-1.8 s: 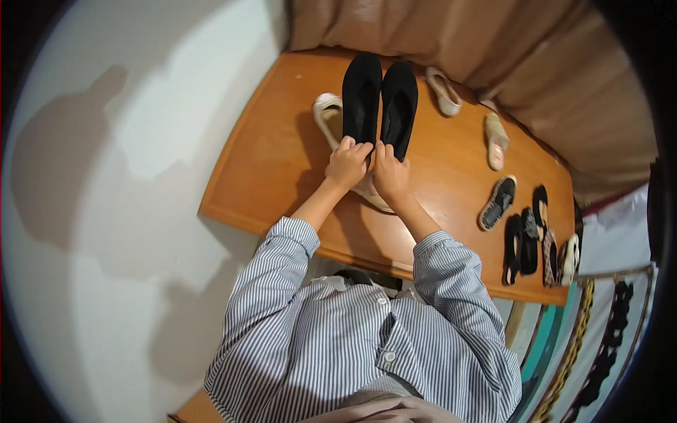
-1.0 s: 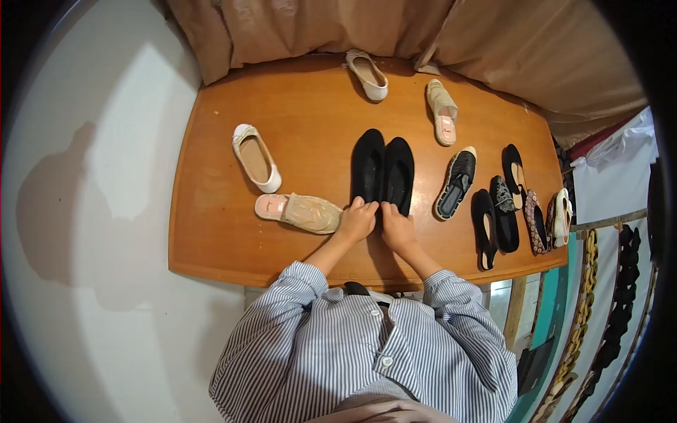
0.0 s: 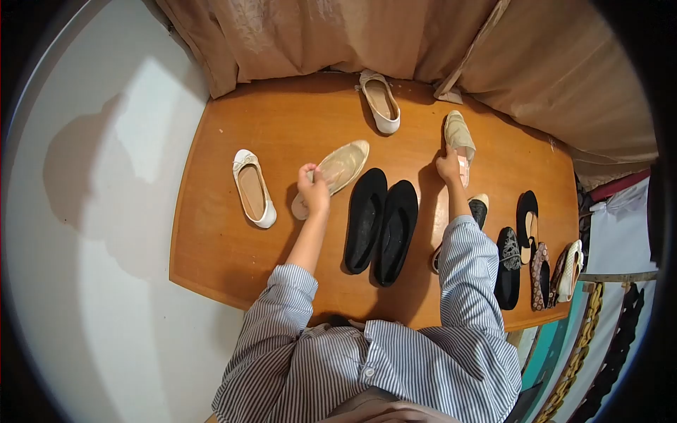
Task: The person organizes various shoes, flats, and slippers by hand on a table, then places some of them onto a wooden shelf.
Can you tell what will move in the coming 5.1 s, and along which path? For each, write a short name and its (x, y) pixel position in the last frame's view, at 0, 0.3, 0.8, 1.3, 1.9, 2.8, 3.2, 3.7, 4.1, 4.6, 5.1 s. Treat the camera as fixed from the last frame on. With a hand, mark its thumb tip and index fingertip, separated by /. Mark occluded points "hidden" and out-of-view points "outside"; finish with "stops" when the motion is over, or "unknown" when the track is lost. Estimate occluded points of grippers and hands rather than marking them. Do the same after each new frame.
black ballet flat: (365, 220) (365, 220) (365, 220) (365, 220) (365, 220) (484, 377) outside outside outside hidden hidden
black ballet flat: (396, 232) (396, 232) (396, 232) (379, 250) (386, 215) (492, 264) (533, 372) (525, 418) outside outside outside
beige mule slipper with pink insole: (333, 176) (353, 152) (345, 167) (338, 164) (297, 141) (478, 220) (554, 346) (559, 390) (559, 406) outside outside
beige mule slipper with pink insole: (459, 146) (436, 155) (389, 183) (381, 171) (332, 145) (490, 254) (541, 367) (544, 406) (545, 420) outside outside
left hand: (317, 167)/(315, 165) (357, 153)/(347, 143) (352, 187)/(336, 172) (377, 181)/(348, 163) (312, 142)/(302, 128) (490, 237)/(488, 224) (553, 361)/(556, 352) (556, 403)/(557, 396) (552, 417)/(558, 414) outside outside
right hand: (439, 156)/(447, 142) (413, 168)/(426, 155) (372, 211)/(376, 189) (375, 273)/(389, 262) (375, 228)/(382, 220) (487, 271)/(497, 273) (536, 376)/(539, 378) (535, 418)/(534, 422) outside outside outside

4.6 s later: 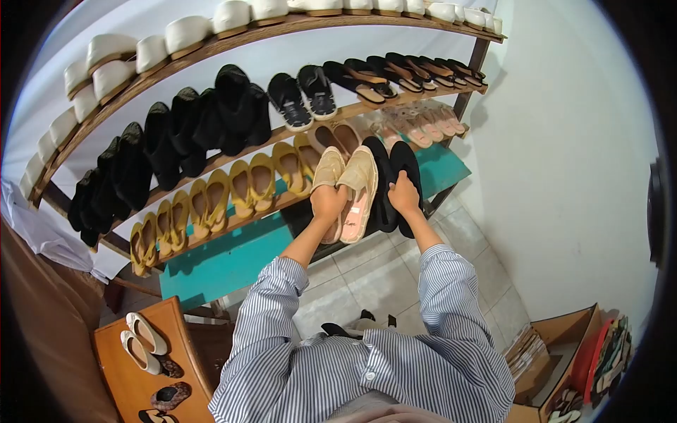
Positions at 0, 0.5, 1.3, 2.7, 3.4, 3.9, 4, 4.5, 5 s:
black ballet flat: (382, 187) (424, 148) (422, 126) (428, 127) stops
black ballet flat: (407, 185) (443, 156) (437, 133) stops
beige mule slipper with pink insole: (328, 187) (375, 137) stops
beige mule slipper with pink insole: (359, 194) (399, 139) (395, 135) (398, 131) (400, 129) (396, 132) (394, 132) (396, 129) (398, 127)
left hand: (343, 183)/(336, 186) (387, 125)/(380, 131) (383, 125)/(373, 125) (395, 127)/(380, 132) (400, 132)/(390, 135) (395, 136)/(386, 137) (393, 137)/(383, 137) (394, 138)/(392, 137) (399, 137)/(395, 133)
right hand: (392, 185)/(400, 180) (432, 149)/(439, 146) (429, 124)/(434, 121) (433, 126)/(438, 123) stops

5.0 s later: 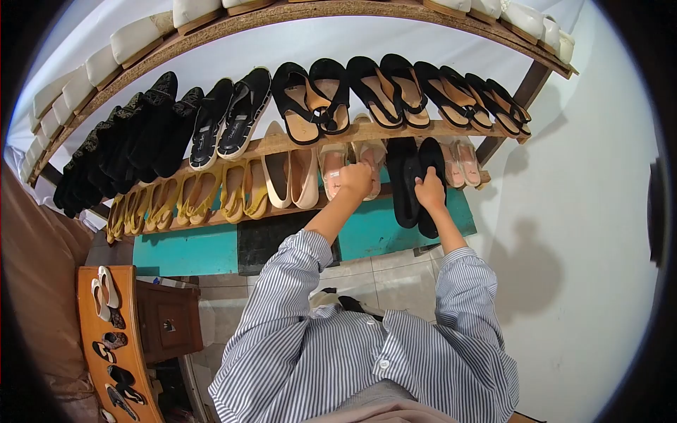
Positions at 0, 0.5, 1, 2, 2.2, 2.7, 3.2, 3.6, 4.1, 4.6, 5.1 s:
black ballet flat: (403, 180) (406, 182) (408, 181) (402, 183) (403, 182) (403, 183) (406, 184) (407, 189) (331, 202) (219, 250) (180, 161)
black ballet flat: (432, 185) (434, 188) (435, 187) (430, 187) (432, 188) (431, 190) (433, 194) (436, 200) (377, 213) (270, 264) (240, 166)
left hand: (364, 180)/(362, 171) (380, 186)/(367, 158) (379, 182)/(362, 155) (380, 197)/(362, 171) (382, 197)/(363, 170) (381, 199)/(364, 171) (380, 204)/(362, 170) (385, 207)/(359, 172) (354, 269)/(343, 231) (254, 333)/(249, 317) (209, 245)/(203, 228)
right hand: (418, 179)/(428, 173) (422, 181)/(431, 178) (423, 179)/(432, 175) (417, 180)/(427, 176) (419, 180)/(429, 177) (418, 183)/(429, 176) (420, 185)/(431, 179) (422, 192)/(432, 186) (356, 203)/(371, 196) (250, 256)/(265, 247) (212, 158)/(230, 138)

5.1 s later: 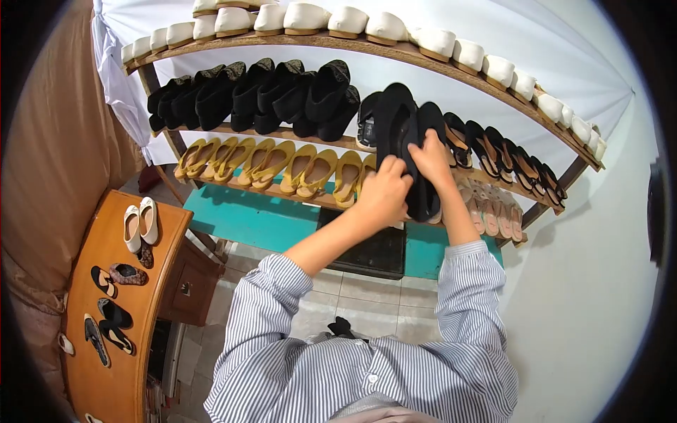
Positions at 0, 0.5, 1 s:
black ballet flat: (395, 133) (382, 92) (369, 97)
black ballet flat: (428, 160) (409, 106) (401, 111)
left hand: (400, 201)/(405, 186) (379, 129)/(383, 116) (369, 133)/(373, 118)
right hand: (413, 145)/(425, 139) (393, 97)/(404, 91) (383, 101)/(390, 102)

